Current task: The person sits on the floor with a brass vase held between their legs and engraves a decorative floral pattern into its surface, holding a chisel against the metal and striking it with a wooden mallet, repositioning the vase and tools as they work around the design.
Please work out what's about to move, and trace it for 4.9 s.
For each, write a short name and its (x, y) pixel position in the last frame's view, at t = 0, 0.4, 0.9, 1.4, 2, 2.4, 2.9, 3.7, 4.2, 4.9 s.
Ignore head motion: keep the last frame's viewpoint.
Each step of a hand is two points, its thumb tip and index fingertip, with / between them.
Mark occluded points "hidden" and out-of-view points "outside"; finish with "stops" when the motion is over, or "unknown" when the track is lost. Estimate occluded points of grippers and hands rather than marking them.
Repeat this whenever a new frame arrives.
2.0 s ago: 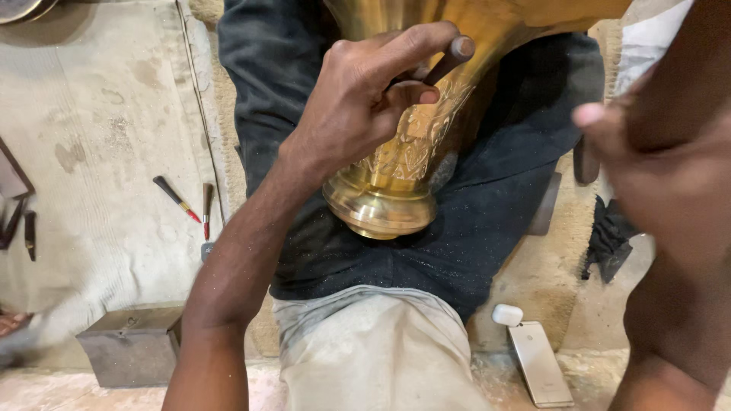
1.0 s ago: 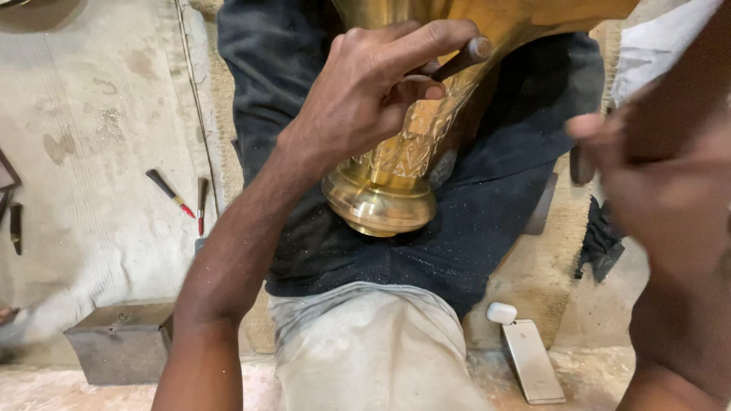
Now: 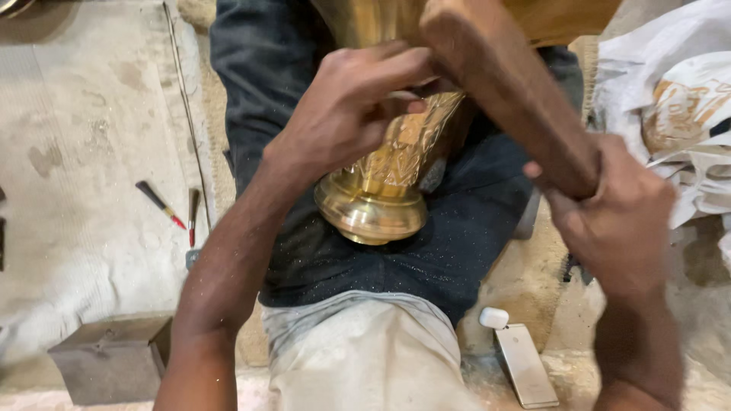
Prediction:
metal chisel: (432, 87) (218, 70) (396, 70) (402, 69) (416, 83) (429, 90) (433, 92) (444, 90) (450, 91) (460, 90)
wooden mallet stick: (514, 97) (574, 117) (572, 111) (487, 13) (558, 36) (598, 58) (492, 68) (597, 88) (542, 81) (657, 120)
left hand: (419, 97)/(433, 77) (258, 86)/(215, 50) (400, 84)/(410, 49) (389, 77)/(415, 40) (416, 99)/(436, 58) (418, 104)/(447, 61) (411, 109)/(454, 63) (419, 105)/(459, 64) (436, 109)/(465, 65) (438, 109)/(469, 63)
right hand: (542, 175)/(573, 156) (484, 214)/(540, 187) (483, 193)/(517, 175) (557, 90)/(597, 42) (535, 119)/(589, 85) (555, 126)/(579, 90) (560, 132)/(578, 110) (581, 144)/(595, 119) (588, 152)/(605, 138) (602, 150)/(614, 140)

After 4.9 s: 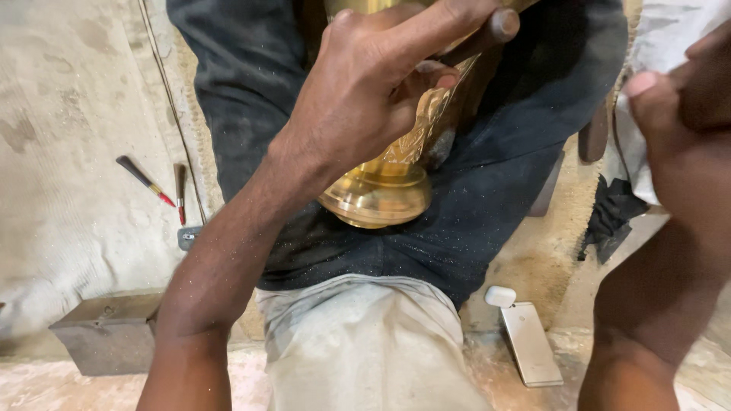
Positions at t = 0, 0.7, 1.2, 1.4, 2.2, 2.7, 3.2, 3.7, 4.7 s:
metal chisel: (472, 46) (471, 49) (470, 52) (473, 59) (466, 42) (460, 29) (466, 29) (466, 27) (466, 34)
wooden mallet stick: (706, 80) (625, 44) (626, 49) (615, 46) (600, 52) (669, 48) (702, 43) (710, 53) (630, 38)
left hand: (444, 69)/(483, 10) (425, 69)/(476, 10) (417, 69)/(474, 15) (420, 72)/(483, 18) (401, 19)/outside (461, 64)/outside (455, 60)/outside (451, 57)/outside (449, 65)/(466, 5)
right hand: (635, 116)/(650, 104) (639, 119)/(648, 120) (642, 119)/(646, 122) (637, 120)/(643, 120) (579, 135)/(617, 124) (551, 114)/(600, 104) (611, 91)/(656, 76) (623, 92)/(657, 82) (650, 111)/(662, 101)

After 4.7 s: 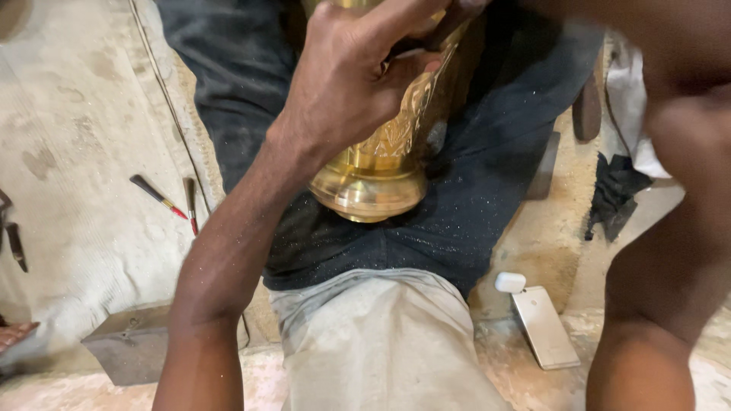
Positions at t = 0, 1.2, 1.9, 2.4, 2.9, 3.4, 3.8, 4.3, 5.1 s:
metal chisel: (445, 27) (448, 28) (455, 24) (458, 22) (454, 29) (448, 6) stops
wooden mallet stick: (617, 14) (626, 30) (689, 40) outside (604, 36) (647, 5) (683, 2) outside outside
left hand: (434, 59)/(442, 0) (439, 53)/(437, 18) (451, 46)/(450, 15) (447, 47)/(454, 5) (438, 45)/(460, 3) (443, 37)/(432, 2) (449, 32)/outside (440, 35)/outside (443, 34)/outside
right hand: (645, 84)/(656, 73) (644, 84)/(653, 73) (682, 85)/(687, 70) (666, 81)/(658, 92) (668, 108)/(686, 79) (617, 69)/(655, 50) (659, 19)/(670, 20) (670, 27)/(669, 35) (656, 39)/(656, 48)

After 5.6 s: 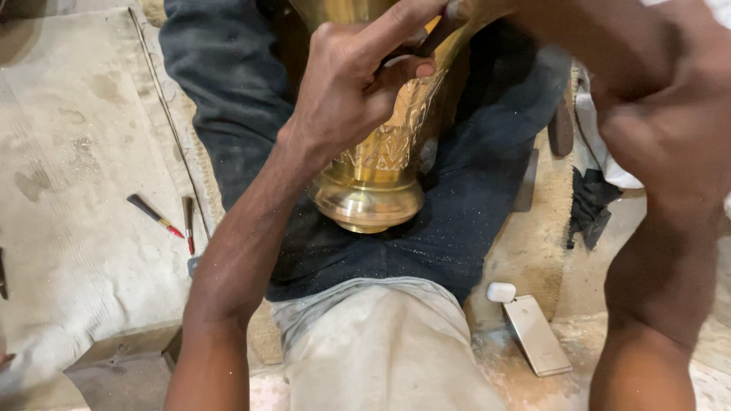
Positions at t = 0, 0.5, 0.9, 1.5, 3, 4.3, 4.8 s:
wooden mallet stick: (588, 34) (593, 28) (559, 15) (585, 21) (657, 34) (683, 18) (703, 27)
right hand: (624, 86)/(627, 64) (608, 94)/(626, 72) (589, 82)/(606, 61) (565, 71)/(605, 52) (601, 75)/(615, 42) (565, 55)/(583, 51) (576, 62)/(597, 70)

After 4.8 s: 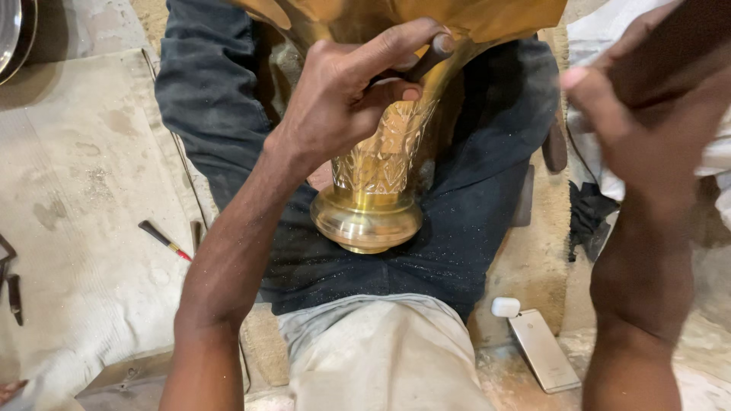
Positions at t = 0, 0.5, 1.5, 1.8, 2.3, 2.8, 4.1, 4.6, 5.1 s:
metal chisel: (425, 63) (427, 63) (405, 93) (268, 59) (311, 112) (288, 155) (392, 87) (379, 87) (375, 85)
wooden mallet stick: (680, 51) (606, 52) (501, 102) (549, 100) (644, 32) outside (452, 44) (446, 14) (446, 13)
brass vase: (388, 105) (388, 105) (388, 105) (388, 105) (388, 105) (370, 98) (378, 104) stops
left hand: (413, 87)/(428, 29) (407, 83)/(429, 32) (400, 95)/(410, 74) (298, 78)/(254, 26) (331, 130)/(294, 82) (305, 160)/(270, 142) (391, 106)/(400, 62) (381, 109)/(378, 72) (372, 100)/(380, 65)
right hand: (563, 85)/(584, 93) (578, 107)/(599, 94) (555, 164)/(580, 145) (477, 197)/(506, 174) (497, 128)/(552, 89) (493, 54)/outside (494, 170)/(532, 97) (516, 152)/(538, 62) (518, 157)/(541, 64)

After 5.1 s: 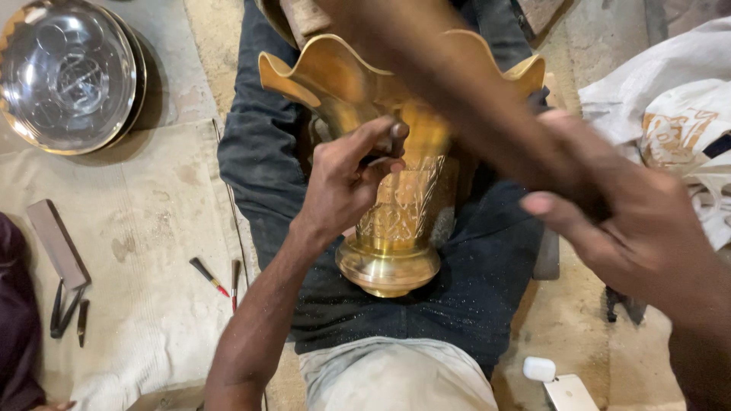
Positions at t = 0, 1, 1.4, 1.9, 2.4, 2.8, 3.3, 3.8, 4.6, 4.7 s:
wooden mallet stick: (457, 86) (483, 96) (434, 127) (431, 124) (444, 117) (475, 110) (439, 114) (434, 125) (439, 127) (519, 112)
left hand: (395, 156)/(401, 128) (397, 157)/(400, 125) (400, 159)/(400, 131) (405, 159)/(402, 135) (405, 162)/(404, 136) (402, 156)/(401, 128) (403, 155)/(395, 116) (401, 158)/(392, 127) (390, 154)/(383, 122) (393, 155)/(381, 118)
right hand: (533, 208)/(548, 125) (536, 193)/(566, 109) (526, 214)/(530, 134) (536, 213)/(537, 139) (542, 209)/(546, 137) (550, 206)/(575, 110) (533, 208)/(538, 118) (532, 215)/(532, 129) (540, 215)/(544, 132) (523, 205)/(544, 113)

